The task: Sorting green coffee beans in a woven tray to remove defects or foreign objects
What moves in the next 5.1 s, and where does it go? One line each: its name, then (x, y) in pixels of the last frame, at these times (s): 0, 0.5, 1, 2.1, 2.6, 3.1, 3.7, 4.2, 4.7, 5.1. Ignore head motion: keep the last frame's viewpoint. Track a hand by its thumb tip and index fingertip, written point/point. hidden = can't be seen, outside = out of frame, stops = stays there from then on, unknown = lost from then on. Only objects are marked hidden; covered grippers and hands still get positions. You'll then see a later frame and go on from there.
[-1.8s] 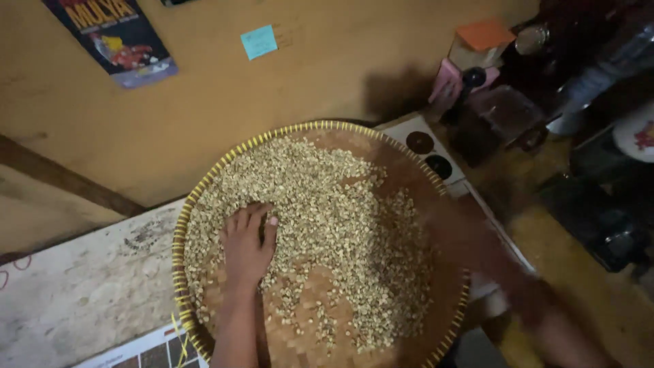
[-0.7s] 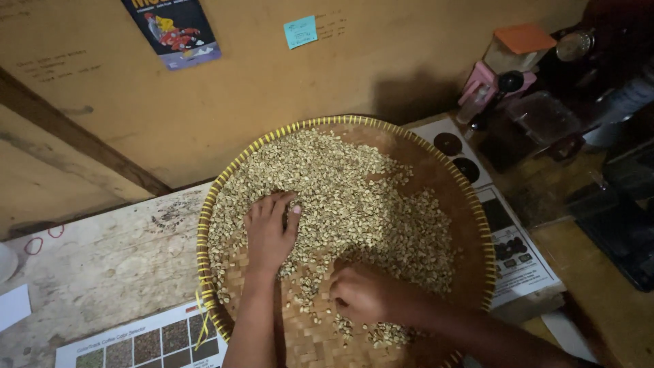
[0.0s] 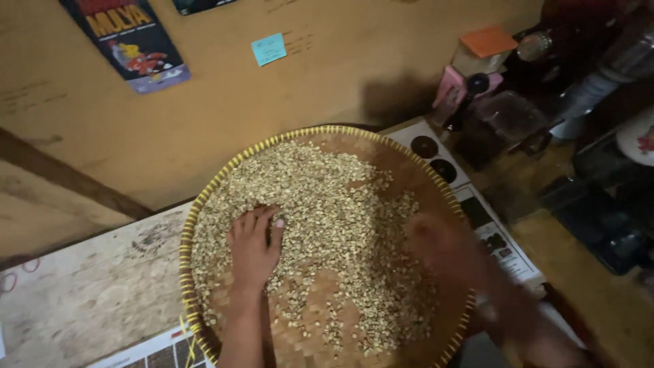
pile of green coffee beans: (317, 230) (317, 230) (316, 232) (309, 239) stops
left hand: (282, 223)/(279, 211) (280, 222)/(276, 210) (273, 220)/(271, 211) (258, 217)/(258, 205) (256, 216)/(257, 205) (263, 215)/(263, 204) (271, 216)/(266, 205) (277, 228)/(280, 215) (264, 232)/(271, 216) (266, 229)/(271, 215)
right hand: (416, 232)/(413, 231) (455, 211)/(463, 195) (313, 248)/(312, 213) (314, 336)/(280, 311) (307, 254)/(296, 253) (308, 226)/(291, 221) (314, 229)/(314, 231) (320, 224)/(321, 225) (319, 228)/(322, 228) (316, 234)/(320, 235)

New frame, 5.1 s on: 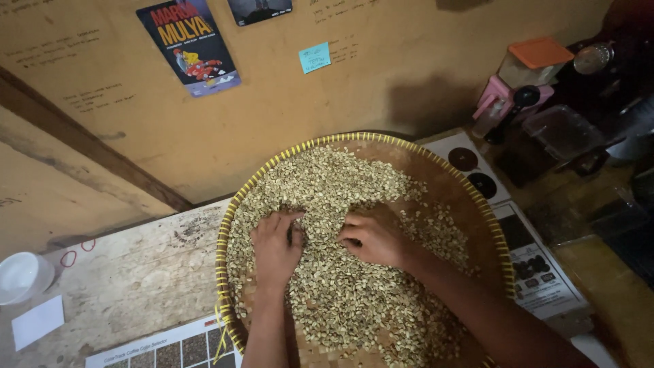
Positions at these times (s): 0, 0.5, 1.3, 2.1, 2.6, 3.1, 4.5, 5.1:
pile of green coffee beans: (336, 250) (335, 250) (338, 251) (338, 251) (337, 240) (342, 230) (338, 238) (342, 245)
left hand: (296, 232)/(303, 219) (296, 231)/(302, 219) (297, 229)/(302, 219) (299, 231)/(304, 219) (294, 223)/(295, 211) (273, 218)/(273, 207) (332, 246)/(338, 226) (286, 217)/(280, 209)
right hand: (345, 241)/(349, 242) (343, 244)/(347, 242) (359, 212)/(361, 216) (505, 220)/(502, 209) (352, 311)/(334, 293) (297, 338)/(286, 318) (394, 286)/(380, 264) (383, 232)/(376, 202)

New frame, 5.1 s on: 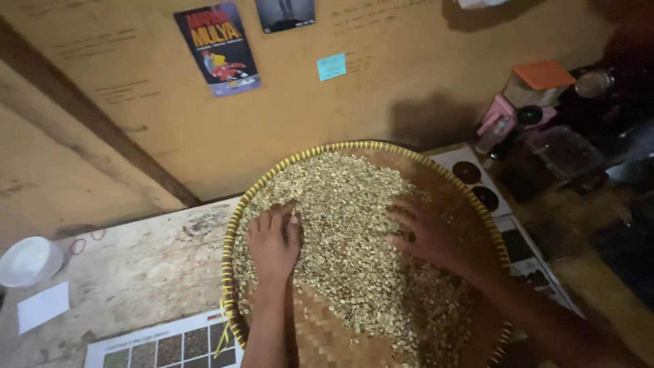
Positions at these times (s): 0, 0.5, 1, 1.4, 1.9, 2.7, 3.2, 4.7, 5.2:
left hand: (294, 219)/(288, 211) (309, 226)/(298, 208) (340, 236)/(337, 222) (282, 224)/(293, 209) (286, 224)/(296, 209) (374, 267)/(381, 249) (328, 237)/(334, 229) (338, 233)/(337, 220) (367, 265)/(369, 243)
right hand: (388, 238)/(382, 209) (338, 265)/(331, 244) (374, 207)/(370, 189) (310, 220)/(308, 202) (372, 312)/(359, 294) (392, 249)/(383, 229) (358, 301)/(345, 284) (385, 244)/(383, 225) (404, 225)/(398, 210)

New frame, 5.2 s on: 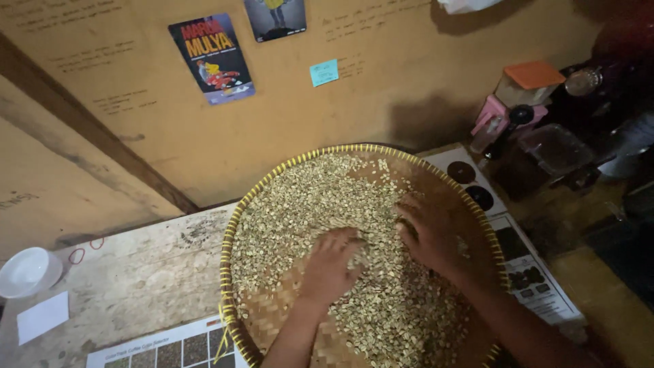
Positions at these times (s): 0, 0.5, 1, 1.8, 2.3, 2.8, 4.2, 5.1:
left hand: (363, 265)/(365, 244) (301, 239)/(305, 225) (298, 232)/(302, 223) (297, 232)/(301, 220) (297, 230)/(302, 220) (295, 230)/(299, 217) (300, 227)/(284, 208) (332, 242)/(332, 226)
right hand: (399, 225)/(393, 211) (383, 270)/(366, 262) (375, 266)/(362, 263) (359, 315)/(354, 300) (353, 324)/(340, 310) (351, 348)/(336, 335) (342, 298)/(331, 286) (352, 244)/(356, 246)

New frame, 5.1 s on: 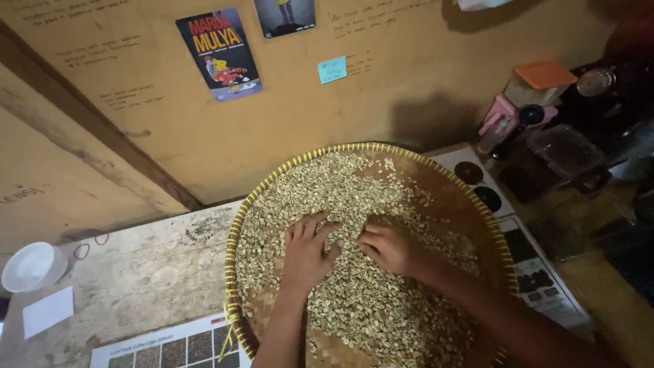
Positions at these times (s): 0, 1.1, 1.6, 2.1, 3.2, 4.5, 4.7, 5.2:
pile of green coffee beans: (349, 256) (349, 254) (349, 254) (349, 254) (349, 254) (350, 247) (351, 246) (354, 242)
left hand: (339, 241)/(339, 225) (334, 235)/(338, 224) (336, 235)/(337, 224) (334, 232)/(337, 222) (334, 240)/(337, 225) (298, 221)/(302, 210) (291, 221)/(294, 210) (289, 219)/(296, 210)
right hand: (359, 244)/(362, 246) (349, 264)/(350, 265) (349, 264)/(352, 265) (350, 261)/(347, 261) (566, 199)/(566, 198) (345, 365)/(317, 342) (322, 315)/(301, 293) (357, 308)/(352, 277)

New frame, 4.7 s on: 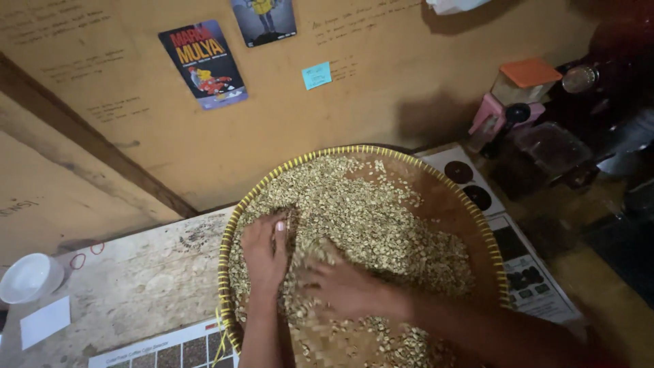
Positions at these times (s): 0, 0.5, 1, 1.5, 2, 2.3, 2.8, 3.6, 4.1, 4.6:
pile of green coffee beans: (344, 248) (347, 245) (343, 255) (343, 260) (341, 268) (338, 272) (343, 271) stops
left hand: (280, 226)/(284, 215) (279, 224)/(286, 215) (284, 226)/(288, 217) (282, 224)/(287, 214) (276, 224)/(280, 215) (291, 230)/(295, 217) (320, 240)/(332, 232) (285, 227)/(292, 217) stops
right hand: (314, 318)/(294, 297) (348, 311)/(343, 280) (348, 244)/(352, 222) (358, 204)/(359, 172) (298, 247)/(287, 226) (354, 308)/(337, 299) (370, 291)/(359, 264) (334, 271)/(339, 270) (322, 253)/(318, 252) (329, 256)/(324, 254)

